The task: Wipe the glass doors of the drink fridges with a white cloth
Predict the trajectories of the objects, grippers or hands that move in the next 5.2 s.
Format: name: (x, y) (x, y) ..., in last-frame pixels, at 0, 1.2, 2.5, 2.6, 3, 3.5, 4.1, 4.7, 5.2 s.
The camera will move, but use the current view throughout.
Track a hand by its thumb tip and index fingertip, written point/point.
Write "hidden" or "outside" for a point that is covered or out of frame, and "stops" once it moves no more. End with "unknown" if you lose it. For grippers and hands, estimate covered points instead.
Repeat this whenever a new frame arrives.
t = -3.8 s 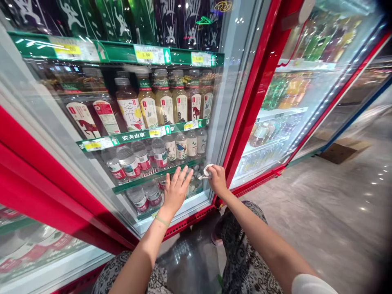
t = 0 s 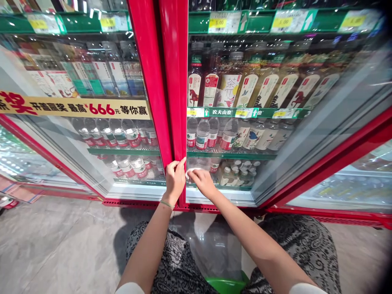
white cloth: (189, 174) (218, 171) (240, 180) (242, 182) (249, 181) (257, 177) (293, 172) (272, 177) (266, 176)
left hand: (182, 168)/(184, 159) (203, 174)/(210, 168) (227, 177)/(236, 173) (228, 177)/(237, 172) (235, 176)/(244, 170) (240, 180)/(247, 172) (245, 185)/(251, 176) (247, 192)/(252, 182) (247, 194)/(253, 185)
right hand: (193, 177)/(188, 174) (221, 175)/(215, 171) (244, 183)/(236, 179) (246, 183)/(239, 180) (249, 184)/(243, 183) (259, 181)/(253, 179) (287, 184)/(289, 171) (271, 187)/(266, 175) (270, 186)/(261, 178)

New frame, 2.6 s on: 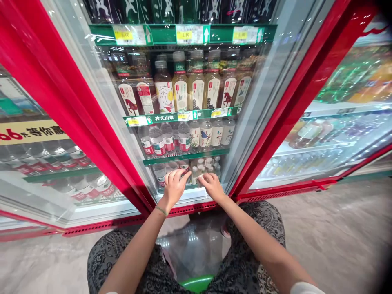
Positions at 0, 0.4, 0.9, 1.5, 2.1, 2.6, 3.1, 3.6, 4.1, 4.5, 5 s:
white cloth: (200, 180) (206, 177) (211, 172) (240, 162) (227, 169) (222, 169) (233, 164) (232, 168) (236, 168) (231, 176) (217, 183)
left hand: (184, 178)/(190, 173) (190, 176)/(196, 169) (194, 179)/(199, 171) (200, 183)/(204, 174) (203, 188)/(207, 179) (203, 190)/(208, 181) (204, 186)/(212, 176) (200, 188)/(210, 179) (199, 188)/(210, 179) (199, 188)/(209, 179) (193, 193)/(204, 184)
right hand: (204, 180)/(197, 178) (206, 180)/(201, 180) (214, 176)/(208, 175) (237, 173)/(236, 162) (228, 178)/(222, 169) (226, 178)/(217, 172) (232, 175)/(225, 166) (236, 173)/(230, 169) (237, 175)/(232, 170) (235, 180)/(231, 175) (222, 187)/(219, 181)

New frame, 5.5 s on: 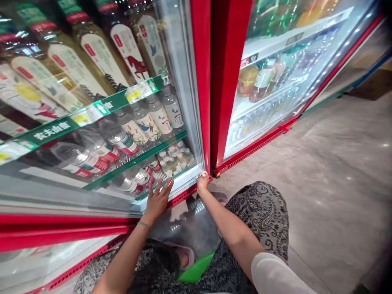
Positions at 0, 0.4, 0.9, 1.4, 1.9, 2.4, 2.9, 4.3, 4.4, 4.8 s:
white cloth: (197, 172) (205, 171) (204, 170) (201, 168) (192, 172) (177, 179) (173, 183) (136, 208) (142, 214) (127, 218)
left hand: (166, 194)/(174, 182) (169, 193)/(176, 182) (166, 194)/(174, 183) (162, 203)/(167, 190) (160, 203)/(160, 192) (158, 196)/(159, 191) (153, 194)/(155, 194) (110, 227)/(113, 223) (110, 229)/(114, 226) (111, 231)/(114, 228)

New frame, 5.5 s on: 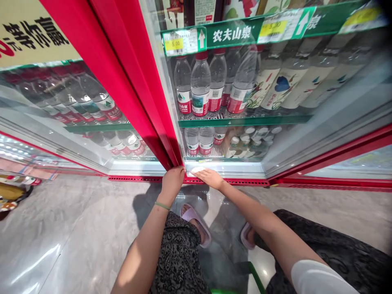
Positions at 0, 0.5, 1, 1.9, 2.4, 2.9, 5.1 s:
white cloth: (195, 171) (214, 174) (223, 170) (241, 171) (250, 174) hidden hidden
left hand: (184, 170)/(186, 172) (195, 169)/(196, 167) (201, 166)/(201, 168) (220, 166)/(219, 168) (227, 170)/(227, 167) (230, 171)/(229, 168) (205, 172)/(206, 170)
right hand: (203, 177)/(192, 173) (220, 176)/(207, 176) (230, 176)/(216, 173) (247, 176)/(236, 172) (257, 179)/(246, 176) unknown

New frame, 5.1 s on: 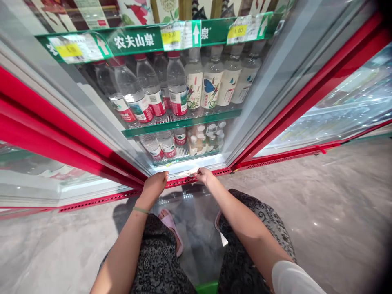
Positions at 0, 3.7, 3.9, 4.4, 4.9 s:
white cloth: hidden hidden (147, 164) (146, 180) (173, 174)
left hand: (166, 177)/(168, 174) (142, 185)/(148, 182) (135, 188)/(141, 188) (128, 189)/(135, 186) unknown

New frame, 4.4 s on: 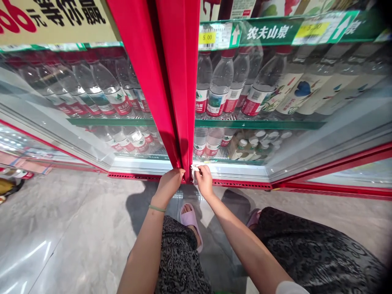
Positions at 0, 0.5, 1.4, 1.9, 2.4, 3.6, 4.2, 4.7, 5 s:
white cloth: (195, 171) (219, 172) (236, 170) (269, 179) hidden (288, 160) (371, 147) outside (322, 138)
right hand: (199, 170)/(196, 169) (220, 176)/(217, 175) (233, 174)/(232, 172) (264, 179)/(266, 175) unknown

